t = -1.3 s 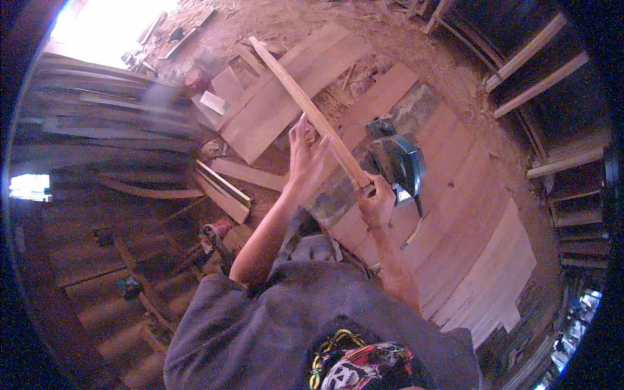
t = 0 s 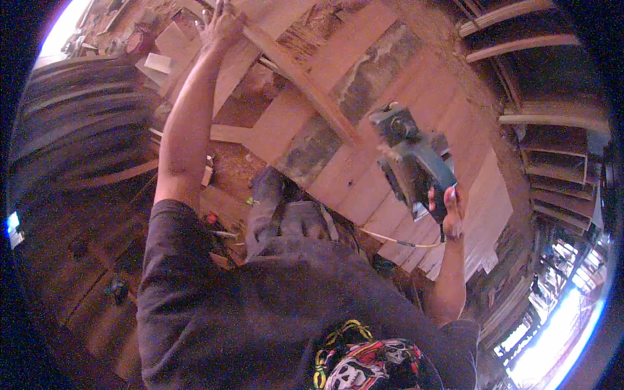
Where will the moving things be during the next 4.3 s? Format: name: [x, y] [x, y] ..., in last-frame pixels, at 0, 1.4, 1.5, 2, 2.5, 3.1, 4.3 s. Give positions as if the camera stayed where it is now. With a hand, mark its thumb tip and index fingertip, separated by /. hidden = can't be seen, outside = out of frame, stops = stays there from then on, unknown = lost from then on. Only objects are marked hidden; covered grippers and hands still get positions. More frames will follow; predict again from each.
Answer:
wooden plank: [288, 70] [294, 71] [293, 71] [294, 71] [279, 55] stops
teal electric planer: [414, 161] [373, 155] [373, 155] [364, 141] [331, 100] [289, 65] [216, 5]
white power cord: [402, 243] [385, 236] [384, 236] [382, 230] [364, 201] [373, 185] [287, 121]
left hand: [238, 14]/[224, 1] [245, 18]/[227, 2] [246, 19]/[228, 2] [242, 19]/[227, 3] [235, 34]/[226, 29] [363, 213]/[364, 201] [266, 153]/[267, 158]
right hand: [450, 187]/[435, 184] [414, 176]/[397, 180] [413, 176]/[397, 180] [403, 155]/[389, 162] [370, 104]/[362, 123] [321, 45]/[319, 70] outside

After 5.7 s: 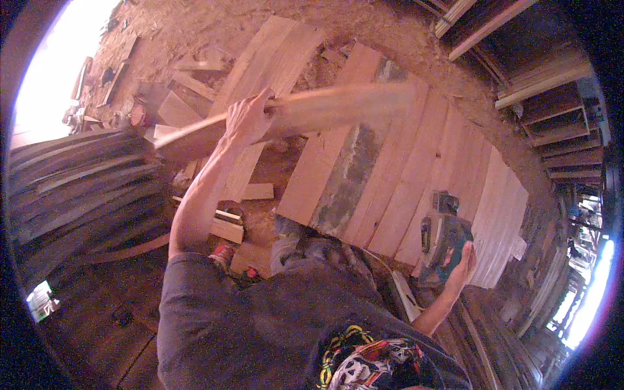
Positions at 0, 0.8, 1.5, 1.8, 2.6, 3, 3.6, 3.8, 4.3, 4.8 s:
wooden plank: [288, 115] [303, 108] [292, 119] [298, 126] [294, 126] [290, 126] [303, 122] [306, 124] [302, 131] [305, 144]
teal electric planer: [444, 239] [423, 234] [403, 177] [384, 145] [380, 142] [368, 135] stops
white power cord: [380, 261] [395, 261] [409, 261] [418, 229] [419, 221] [416, 228] stops
left hand: [281, 109]/[273, 100] [291, 99]/[284, 101] [260, 185]/[243, 183] [247, 201]/[254, 199] [249, 197]/[251, 193] [241, 200]/[245, 199] [237, 210]/[236, 212] [240, 212]/[239, 212] [239, 212]/[238, 212] [237, 211]/[232, 211]
right hand: [470, 242]/[459, 245] [449, 232]/[438, 239] [422, 178]/[417, 182] [407, 143]/[404, 149] [410, 138]/[408, 155] [391, 97]/[390, 97] [325, 39]/[325, 35] [328, 41]/[329, 36] [324, 43]/[325, 37] [330, 39]/[332, 33]

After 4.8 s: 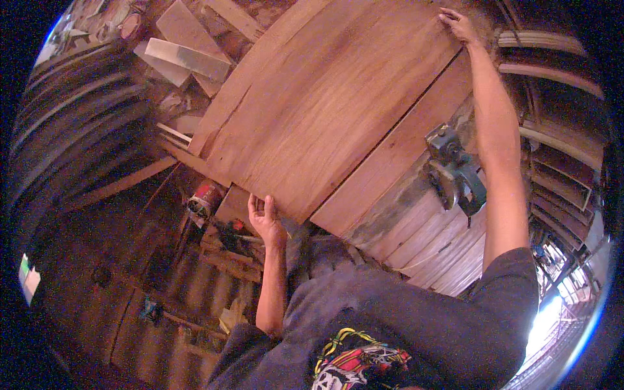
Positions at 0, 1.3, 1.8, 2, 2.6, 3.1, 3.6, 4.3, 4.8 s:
wooden plank: [363, 122] [371, 124] [367, 113] [365, 106] [352, 107] [360, 115] [339, 120] [335, 115] [339, 111]
teal electric planer: [454, 171] [454, 171] [454, 171] [454, 171] [454, 171] [457, 148] [464, 181] [468, 184] [463, 181]
left hand: [268, 197]/[257, 191] [286, 178]/[279, 173] [278, 177]/[272, 175] [274, 176]/[265, 171] [262, 181]/[251, 176] [274, 171]/[267, 165] [270, 179]/[264, 170] [260, 171]/[261, 166] [263, 164]/[263, 160]
right hand: [436, 13]/[438, 6] [405, 125]/[406, 111] [392, 125]/[396, 112] [386, 126]/[389, 112] [412, 132]/[414, 115] [483, 154]/[481, 153] [488, 192]/[483, 192] [490, 195]/[483, 196] [486, 193]/[479, 195]

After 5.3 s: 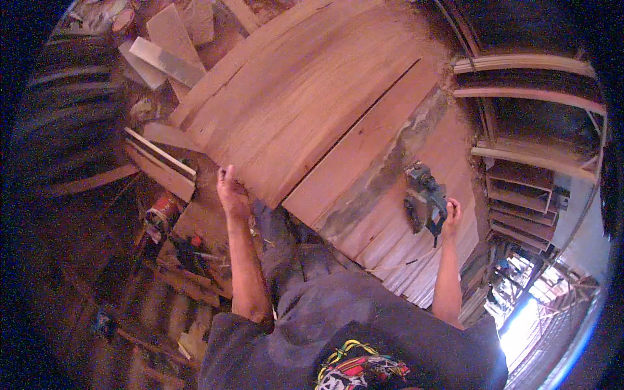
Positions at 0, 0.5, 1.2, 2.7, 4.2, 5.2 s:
wooden plank: [300, 90] [297, 77] [313, 81] [460, 210] [377, 128] [358, 125]
teal electric planer: [426, 198] [418, 198] [418, 198] [418, 198] [416, 193] [401, 207]
white power cord: [411, 261] [411, 261] [411, 261] [411, 261] [411, 261] [413, 279]
left hand: [232, 167]/[232, 159] [230, 148]/[222, 140] [263, 222]/[268, 202] [459, 309]/[493, 290] [404, 161]/[378, 136] [341, 65]/[321, 22]
right hand: [451, 205]/[453, 201] [362, 183]/[366, 172] [303, 189]/[318, 152] [479, 341]/[496, 305] [457, 227]/[461, 220] [468, 250]/[449, 248]

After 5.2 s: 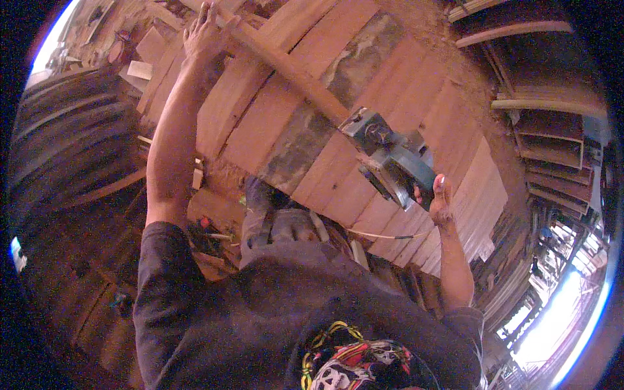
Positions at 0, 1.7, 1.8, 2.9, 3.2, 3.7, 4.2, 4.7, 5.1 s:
wooden plank: [278, 62] [302, 70] [300, 69] [279, 52] stops
teal electric planer: [390, 159] [374, 125] [373, 124] [329, 70] [303, 52] [273, 17] outside outside [445, 151]
white power cord: [400, 237] [395, 219] [394, 218] [388, 201] [368, 178] [341, 135] [296, 85] [303, 95] [344, 248]
left hand: [234, 22]/[214, 4] [260, 31]/[243, 12] [258, 30]/[243, 12] [341, 248]/[340, 240] [309, 218]/[303, 216] [271, 179]/[268, 186] [246, 142]/[250, 157] [267, 160]/[281, 156] [276, 70]/[270, 65]
right hand: [444, 175]/[421, 180] [414, 115]/[394, 135] [412, 112]/[393, 133] [344, 27]/[335, 65] [303, 1]/[301, 37] outside outside outside [502, 171]/[474, 171]

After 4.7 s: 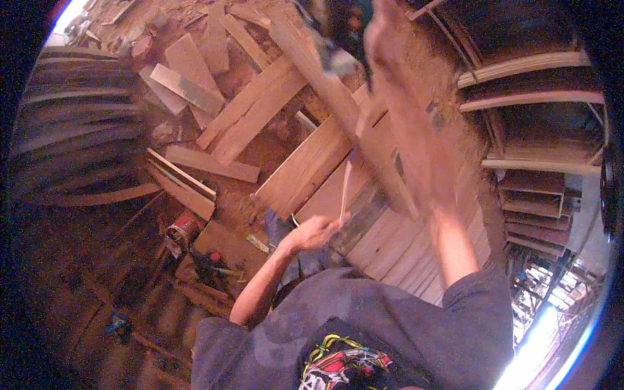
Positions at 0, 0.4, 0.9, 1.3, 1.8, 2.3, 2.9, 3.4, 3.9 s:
wooden plank: [346, 112] [350, 123] [344, 138] [359, 81] [327, 97] [335, 97] [325, 109] [318, 113] [316, 113]
teal electric planer: [336, 29] [468, 224] [439, 279] [436, 268] [434, 260] [434, 233] [432, 206] stops
white power cord: [351, 158] [395, 290] [386, 293] [392, 292] [389, 287] [414, 288] [425, 275] stops
left hand: [339, 224]/[342, 218] [355, 144]/[337, 130] [355, 117]/[334, 89] [354, 97]/[367, 66] [348, 106]/[345, 79] [315, 116]/[292, 100] [259, 161]/[267, 162] [254, 169]/[258, 162] [252, 173]/[253, 167]
right hand: [396, 35]/[379, 40] [502, 239]/[486, 237] [459, 278]/[449, 278] [453, 265]/[443, 266] [453, 258]/[443, 261] [450, 234]/[442, 238] [453, 208]/[445, 216] [453, 211]/[442, 220] [448, 201]/[445, 198]

